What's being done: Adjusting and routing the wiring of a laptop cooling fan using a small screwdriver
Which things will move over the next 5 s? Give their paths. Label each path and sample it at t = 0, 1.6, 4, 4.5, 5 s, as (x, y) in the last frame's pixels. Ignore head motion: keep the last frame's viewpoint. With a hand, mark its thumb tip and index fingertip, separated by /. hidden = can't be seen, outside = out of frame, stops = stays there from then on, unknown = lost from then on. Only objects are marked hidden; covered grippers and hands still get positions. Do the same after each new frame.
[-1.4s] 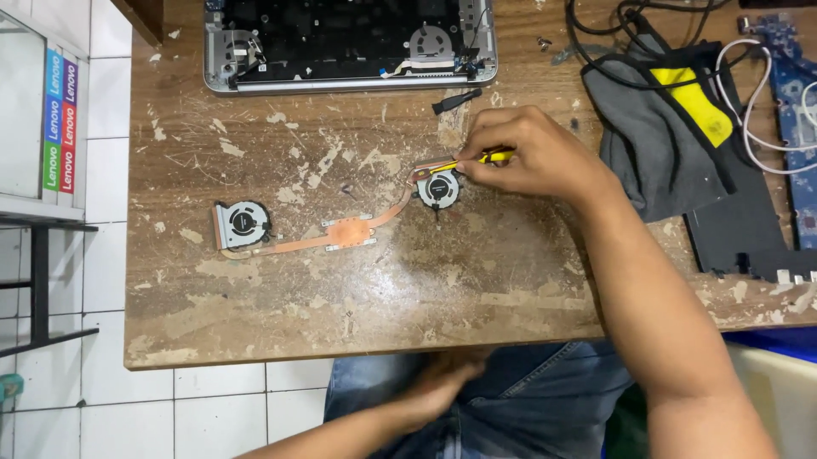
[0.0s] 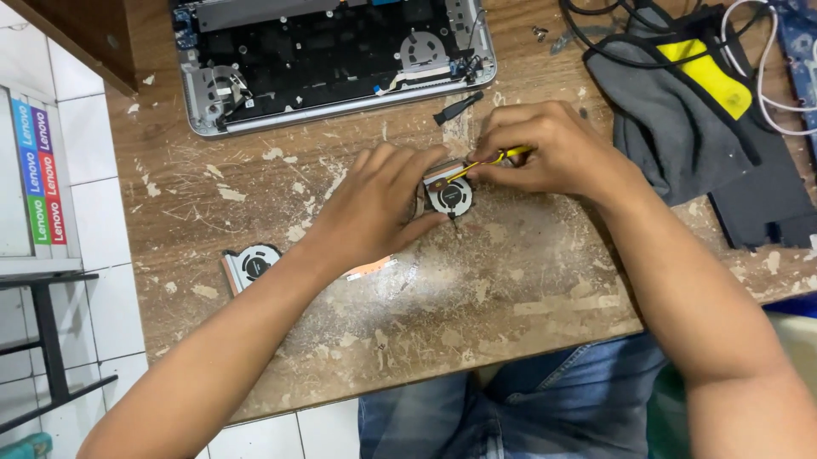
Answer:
left hand: (439, 218)/(445, 148) (422, 217)/(441, 169) (419, 211)/(447, 172) stops

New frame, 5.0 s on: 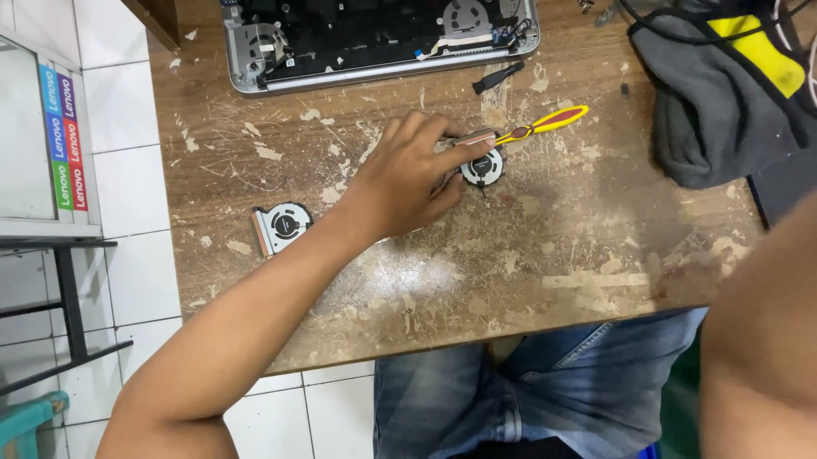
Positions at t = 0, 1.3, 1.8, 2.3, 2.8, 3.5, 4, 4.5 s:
yellow and red toothbrush: (525, 131) (544, 121) (538, 122) (527, 128) (521, 137) (531, 134) (534, 131) (547, 128)
left hand: (456, 183)/(490, 148) (459, 183)/(479, 127) (459, 184)/(474, 136) stops
right hand: (660, 5)/(651, 17) (542, 137)/(538, 129) (527, 137)/(539, 129) (516, 144)/(524, 132) (511, 150)/(526, 141) (521, 147)/(533, 139) (523, 142)/(547, 133) (536, 143)/(556, 138)

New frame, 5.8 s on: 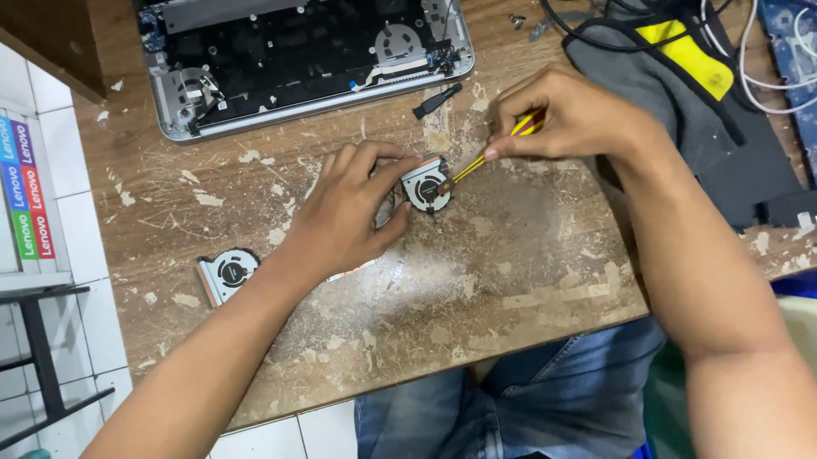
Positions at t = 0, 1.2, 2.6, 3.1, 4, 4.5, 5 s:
yellow and red toothbrush: (495, 148) (460, 156) (478, 139) (470, 141) (408, 218) (408, 217) (442, 183)
copper heatsink with two cooling fans: (345, 258) (345, 258) (345, 258) (345, 258) (345, 258) (349, 257) (395, 220)
left hand: (408, 210)/(419, 158) (408, 209)/(419, 161) (409, 209)/(422, 152) (400, 211)/(401, 147) (328, 270)/(316, 232) (328, 267)/(313, 228) (376, 228)/(353, 219)
right hand: (489, 165)/(497, 161) (451, 168)/(471, 157) (467, 149)/(492, 143) (457, 150)/(471, 144) (402, 225)/(424, 215) (403, 224)/(425, 213) (435, 185)/(457, 178)

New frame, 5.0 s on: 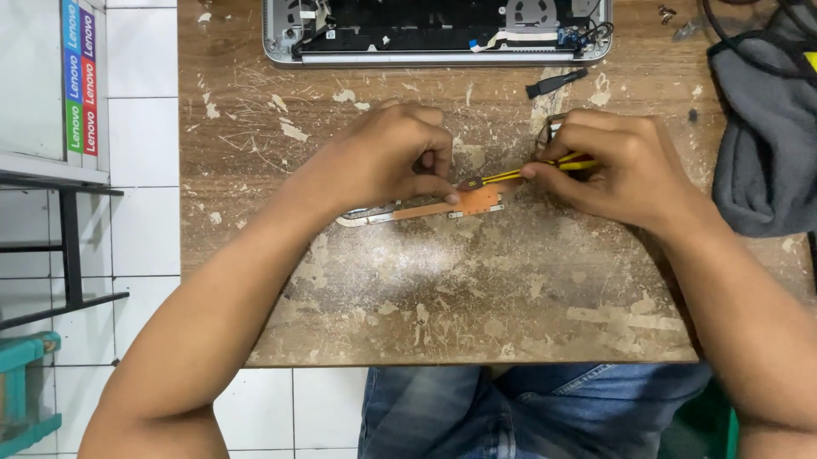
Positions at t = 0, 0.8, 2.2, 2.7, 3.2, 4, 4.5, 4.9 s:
yellow and red toothbrush: (534, 171) (517, 181) (527, 178) (527, 179) (527, 179) (553, 172) (588, 136) (623, 88)
copper heatsink with two cooling fans: (475, 198) (476, 197) (486, 199) (486, 199) (486, 199) (482, 190) (485, 189) (477, 155)
left hand: (451, 202)/(430, 186) (435, 217)/(455, 181) unknown
right hand: (525, 171)/(552, 170) (506, 185)/(533, 182) (521, 177)/(542, 173) (517, 175)/(537, 174) (519, 178)/(541, 172) (544, 176)/(566, 171) (577, 143)/(611, 142) (616, 82)/(638, 95)

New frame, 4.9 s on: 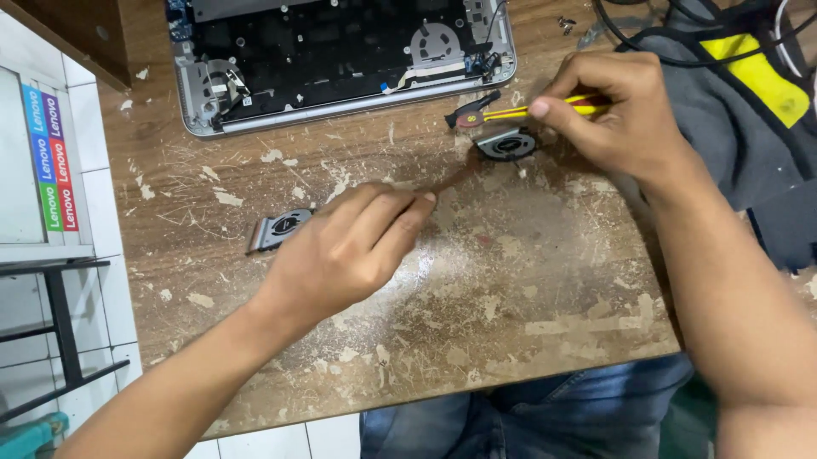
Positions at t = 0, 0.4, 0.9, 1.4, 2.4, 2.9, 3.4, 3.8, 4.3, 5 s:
yellow and red toothbrush: (534, 110) (538, 111) (510, 145) (485, 175) (472, 188) (457, 196) (462, 191) (466, 190) (484, 187) (472, 192)
copper heatsink with two cooling fans: (398, 201) (389, 197) (383, 193) (404, 207) (415, 217) (420, 219) stops
left hand: (419, 217)/(423, 203) (366, 186)/(405, 175) (407, 199)/(406, 163) (426, 222)/(428, 157) (441, 238)/(436, 131) (442, 242)/(441, 129) (442, 241)/(453, 138) (441, 241)/(458, 144) (442, 245)/(462, 147) (440, 246)/(462, 150)
right hand: (526, 105)/(550, 113) (528, 96)/(539, 111) (501, 143)/(515, 144) (472, 187)/(495, 176) (466, 198)/(504, 191) (452, 203)/(482, 197) (454, 201)/(483, 194) (458, 199)/(490, 196) (471, 198)/(501, 196) (464, 201)/(499, 197)

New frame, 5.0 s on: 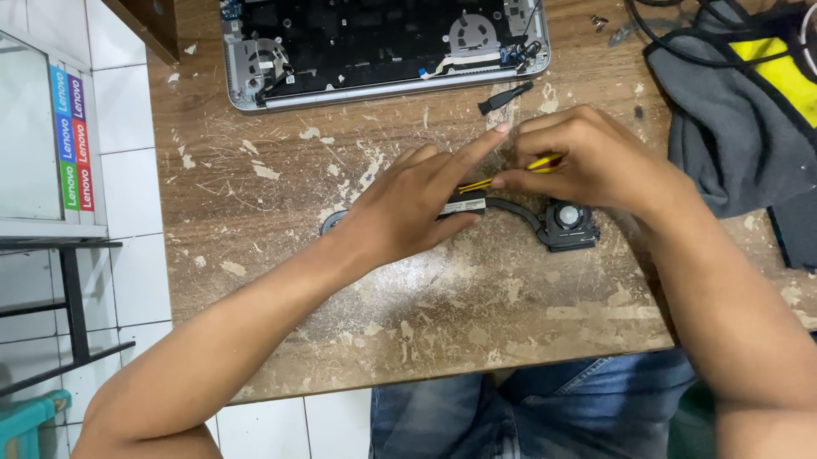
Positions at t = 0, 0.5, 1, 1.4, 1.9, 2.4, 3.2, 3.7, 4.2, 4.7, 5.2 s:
yellow and red toothbrush: (508, 176) (532, 170) (530, 171) (530, 171) (496, 179) (492, 182) (519, 173) (533, 169) (542, 171) (538, 175) (533, 173)
left hand: (470, 230)/(501, 135) (472, 230)/(498, 135) (475, 232)/(500, 135) (472, 232)/(497, 136) (473, 230)/(496, 132) (472, 232)/(495, 135) (474, 231)/(496, 134) (475, 231)/(497, 134) (475, 231)/(496, 135) (459, 235)/(490, 135) (432, 234)/(481, 134)
right hand: (500, 185)/(535, 182) (519, 181)/(556, 177) (518, 184)/(553, 180) (516, 183)/(554, 177) (487, 187)/(519, 183) (483, 187)/(509, 186) (509, 179)/(545, 180) (525, 178)/(558, 179) (534, 180)/(564, 184) (530, 184)/(548, 185) (528, 183)/(540, 182)

